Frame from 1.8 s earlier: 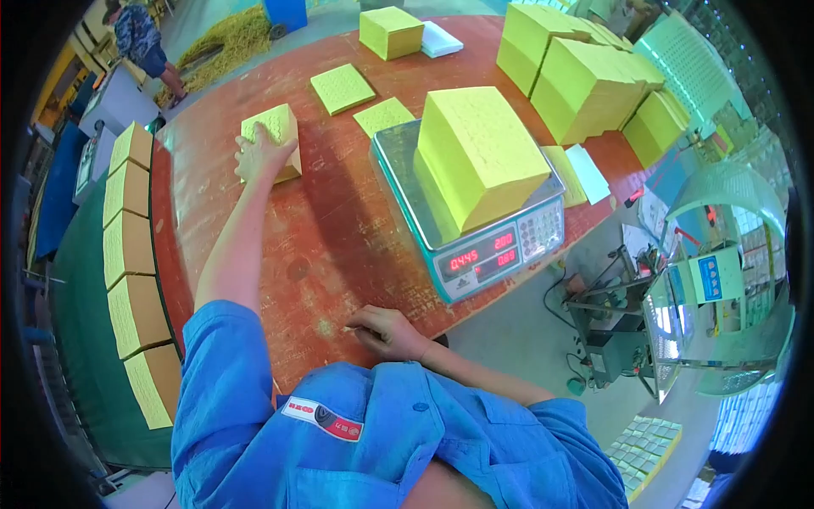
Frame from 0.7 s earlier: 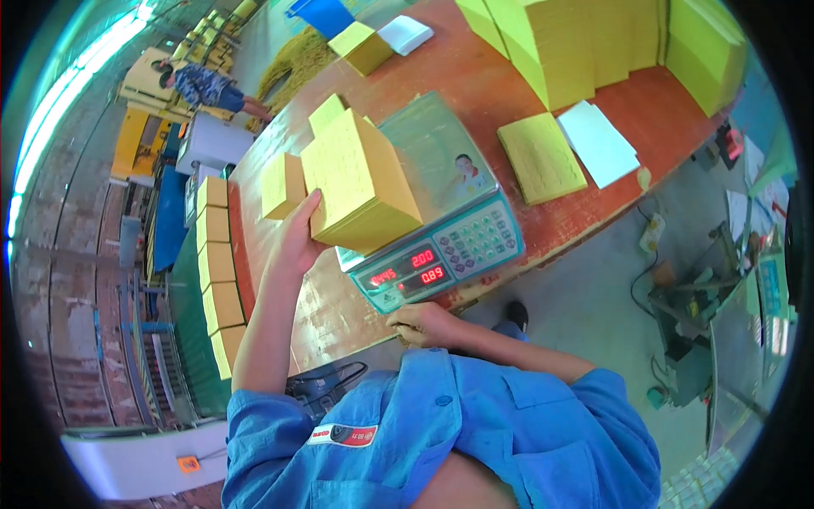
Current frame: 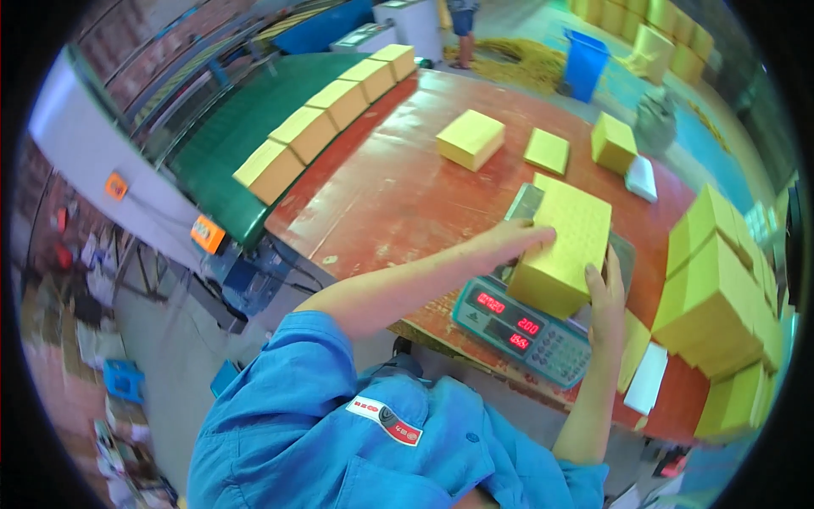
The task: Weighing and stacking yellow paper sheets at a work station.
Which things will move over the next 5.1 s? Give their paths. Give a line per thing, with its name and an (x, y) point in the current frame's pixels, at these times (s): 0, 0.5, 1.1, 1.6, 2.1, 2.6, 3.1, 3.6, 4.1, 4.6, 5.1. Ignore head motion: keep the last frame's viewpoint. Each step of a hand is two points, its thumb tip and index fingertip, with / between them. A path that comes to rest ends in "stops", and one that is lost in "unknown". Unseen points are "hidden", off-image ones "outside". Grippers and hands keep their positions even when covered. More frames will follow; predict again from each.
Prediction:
tall yellow paper stack: (560, 247) (500, 244) (496, 241) (563, 229) (560, 243) (578, 248) stops
medium yellow paper stack: (471, 139) (471, 139) (471, 139) (471, 139) (471, 139) (471, 139) (471, 139) (471, 139) (450, 187) (383, 301) (532, 212)
thick yellow paper stack: (268, 171) (268, 171) (268, 171) (268, 171) (268, 171) (275, 177) (308, 193) stops
left hand: (553, 229)/(552, 236) (455, 240)/(478, 263) (439, 235)/(465, 230) (517, 216)/(549, 226) (361, 177)/(362, 165) (260, 168)/(262, 175) (296, 188)/(301, 184) (449, 144)/(441, 106) (448, 206)/(444, 163) (346, 303)/(354, 293) (471, 198)/(487, 199)
right hand: (598, 265)/(601, 242) (555, 252)/(580, 204) (544, 276)/(548, 245) (591, 260)/(600, 225) (585, 247)/(593, 225) (367, 277)/(370, 254) (356, 284)/(360, 265) (388, 347)/(394, 337) (402, 366)/(401, 361) (407, 329)/(394, 318) (580, 262)/(566, 252)

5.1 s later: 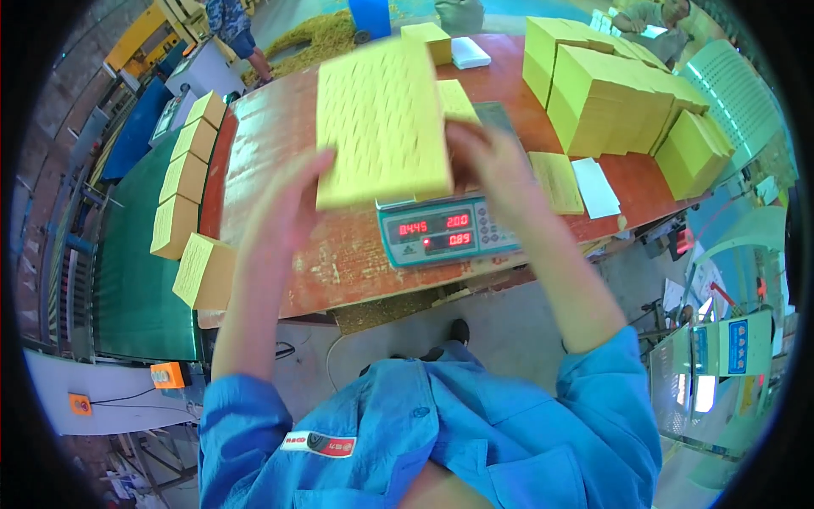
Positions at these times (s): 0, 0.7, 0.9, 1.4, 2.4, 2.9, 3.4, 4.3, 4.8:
tall yellow paper stack: (455, 108) (455, 108) (455, 108) (455, 108) (446, 122) (452, 110) (443, 122) stops
medium yellow paper stack: (382, 123) (432, 95) (438, 94) (428, 100) hidden hidden hidden hidden hidden
thin bundle of yellow sheets: (370, 87) (370, 87) (370, 87) (370, 87) (370, 87) (370, 87) (370, 87) (316, 234) (365, 313)
left hand: (325, 151)/(342, 146) (395, 98)/(388, 108) (400, 93)/(397, 107) (385, 103)/(384, 113) (337, 78)/(356, 89) (408, 104)/(396, 95) (372, 93)/(356, 85) (329, 247)/(328, 219) (343, 325)/(319, 306)
right hand: (450, 128)/(435, 134) (475, 99)/(461, 103) (481, 100)/(467, 103) (479, 103)/(467, 108) (516, 98)/(490, 92) (518, 81)/(493, 86) (532, 124)/(543, 116) (458, 282)/(440, 283) (382, 318)/(377, 310)

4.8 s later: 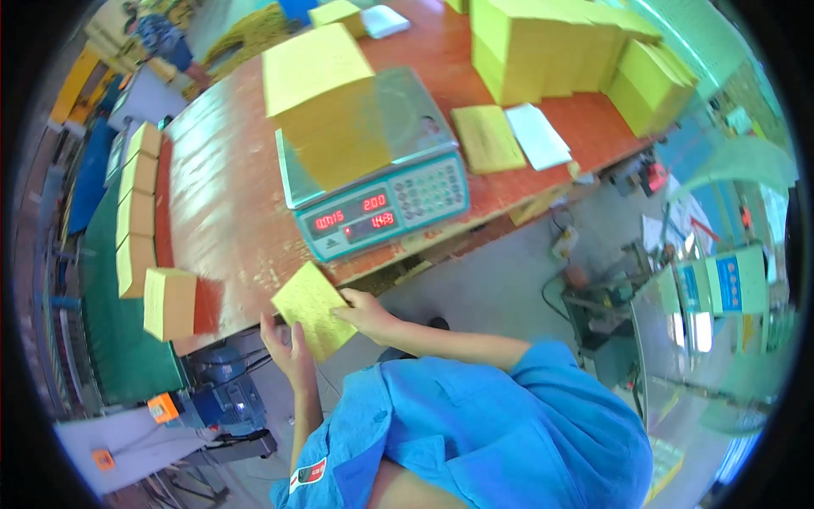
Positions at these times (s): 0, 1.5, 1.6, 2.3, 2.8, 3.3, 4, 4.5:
tall yellow paper stack: (326, 102) (326, 102) (326, 102) (326, 102) (326, 102) (356, 84) (339, 106) (339, 106)
thin bundle of yellow sheets: (314, 310) (331, 53) (328, 54) hidden hidden hidden hidden hidden
thin bundle of yellow sheets: (295, 100) (295, 100) (295, 100) (295, 100) (295, 100) (295, 100) (318, 108) (276, 147)
left hand: (294, 327)/(269, 313) (284, 58)/(283, 79) (281, 60)/(278, 79) (223, 349)/(230, 345) (227, 289)/(239, 274) (297, 92)/(305, 87) (298, 117)/(303, 101) (258, 159)/(261, 144)
right hand: (329, 313)/(325, 306) (365, 44)/(373, 33) (365, 46)/(374, 34) (517, 239)/(508, 231) (513, 210)/(495, 201) (438, 43)/(408, 51) (546, 201)/(524, 188) (507, 159)/(503, 147)

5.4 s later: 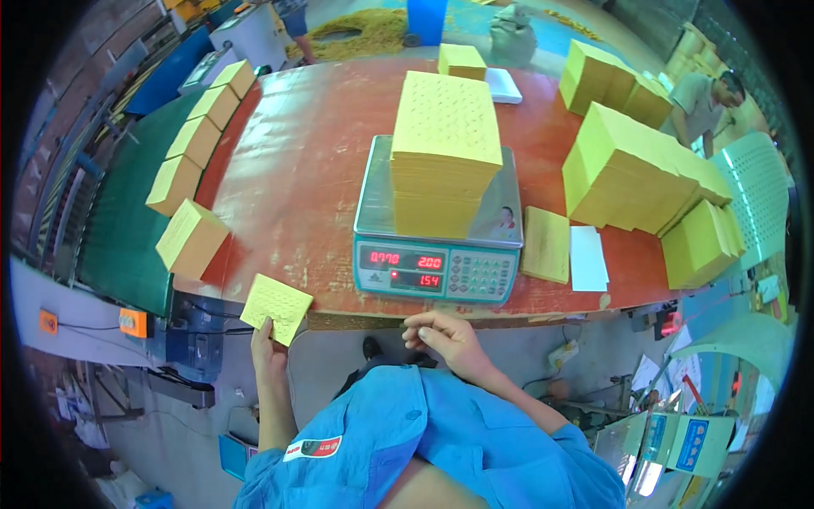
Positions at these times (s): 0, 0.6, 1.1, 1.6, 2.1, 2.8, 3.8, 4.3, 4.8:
thin bundle of yellow sheets: (276, 308) (380, 88) (446, 82) (452, 108) (446, 118) hidden hidden hidden hidden
small bundle of yellow sheets: hidden hidden hidden hidden hidden hidden hidden (197, 236) (200, 257)
left hand: (266, 316)/(267, 310) (358, 68)/(378, 52) (412, 64)/(416, 59) (413, 94)/(406, 102) (406, 102)/(397, 115) (168, 300)/(170, 300) (195, 277)/(194, 243) (193, 269)/(193, 257) (187, 293)/(188, 280)
right hand: (426, 327)/(411, 318) (481, 102)/(453, 89) (503, 78)/(498, 65) (494, 107)/(495, 92) (490, 116)/(494, 100) (472, 288)/(465, 278) (293, 333)/(288, 326) (295, 336)/(290, 330) (228, 262)/(227, 266)

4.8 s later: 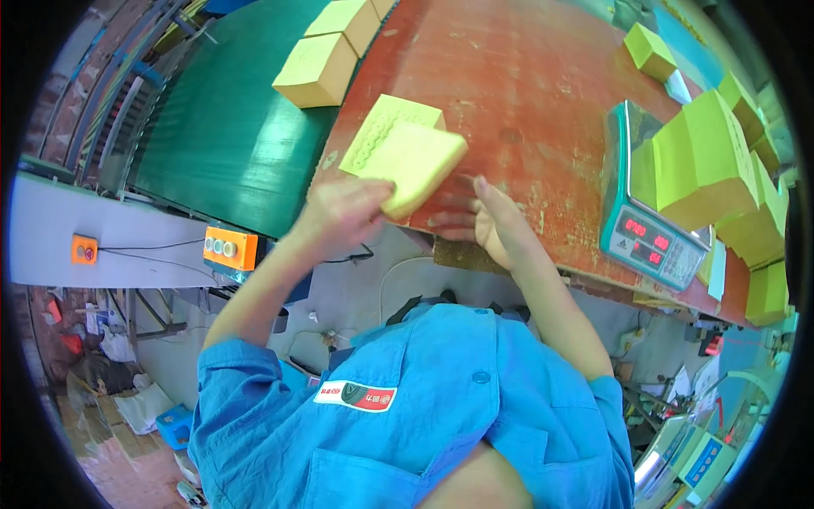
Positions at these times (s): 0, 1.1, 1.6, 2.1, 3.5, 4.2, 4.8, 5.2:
small bundle of yellow sheets: (417, 165) (758, 132) (730, 138) (729, 135) hidden hidden hidden hidden
small bundle of yellow sheets: hidden hidden hidden hidden hidden (394, 135) (458, 130) (584, 175)
left hand: (376, 215)/(388, 196) (740, 61)/(734, 59) (709, 81)/(706, 79) (706, 79)/(699, 82) (351, 152)/(351, 156) (400, 175)/(386, 165) (420, 179)/(419, 177) (533, 185)/(536, 154)
right hand: (476, 185)/(454, 186) (780, 165)/(774, 157) (755, 162)/(749, 160) (751, 163)/(745, 161) (747, 218)/(740, 208) (780, 277)/(777, 253) (589, 159)/(548, 172) (629, 187)/(611, 155)

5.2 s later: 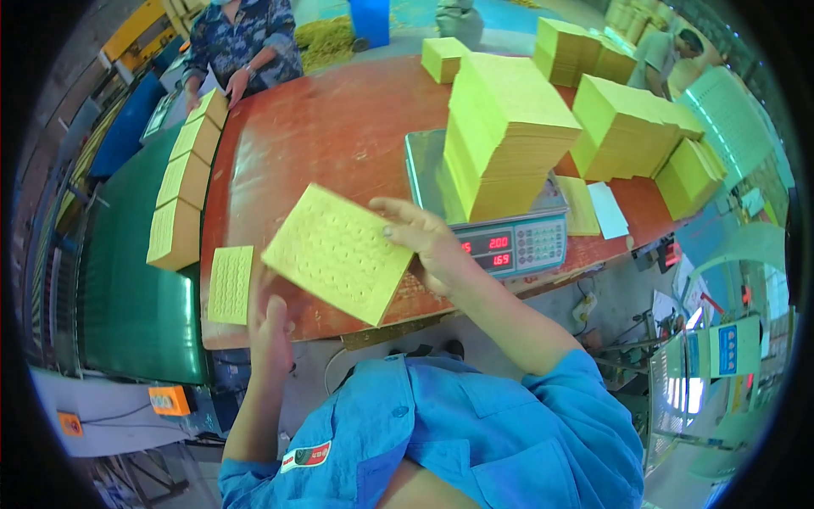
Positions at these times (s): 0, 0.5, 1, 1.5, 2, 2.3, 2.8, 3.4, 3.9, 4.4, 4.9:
tall yellow paper stack: (506, 137) (506, 137) (506, 137) (506, 137) (506, 137) (506, 137) (506, 137) (495, 132) (506, 156) (475, 152) (353, 195)
small bundle of yellow sheets: (340, 252) (531, 57) (517, 77) (514, 82) hidden hidden hidden hidden hidden hidden hidden
left hand: (281, 294)/(285, 264) (484, 32)/(484, 47) (474, 57)/(473, 68) (474, 61)/(465, 77) (321, 99)/(321, 113) (278, 145)/(282, 158) (321, 132)/(327, 145) (503, 78)/(488, 90) (495, 109)/(483, 123) (470, 99)/(472, 117) (283, 202)/(305, 195)
right hand: (384, 236)/(368, 214) (577, 59)/(566, 50) (550, 80)/(543, 76) (546, 86)/(544, 82) (595, 107)/(585, 111) (593, 120)/(584, 122) (595, 127)/(584, 127) (516, 108)/(495, 114) (548, 186)/(529, 180) (522, 225)/(499, 226) (430, 197)/(429, 195)

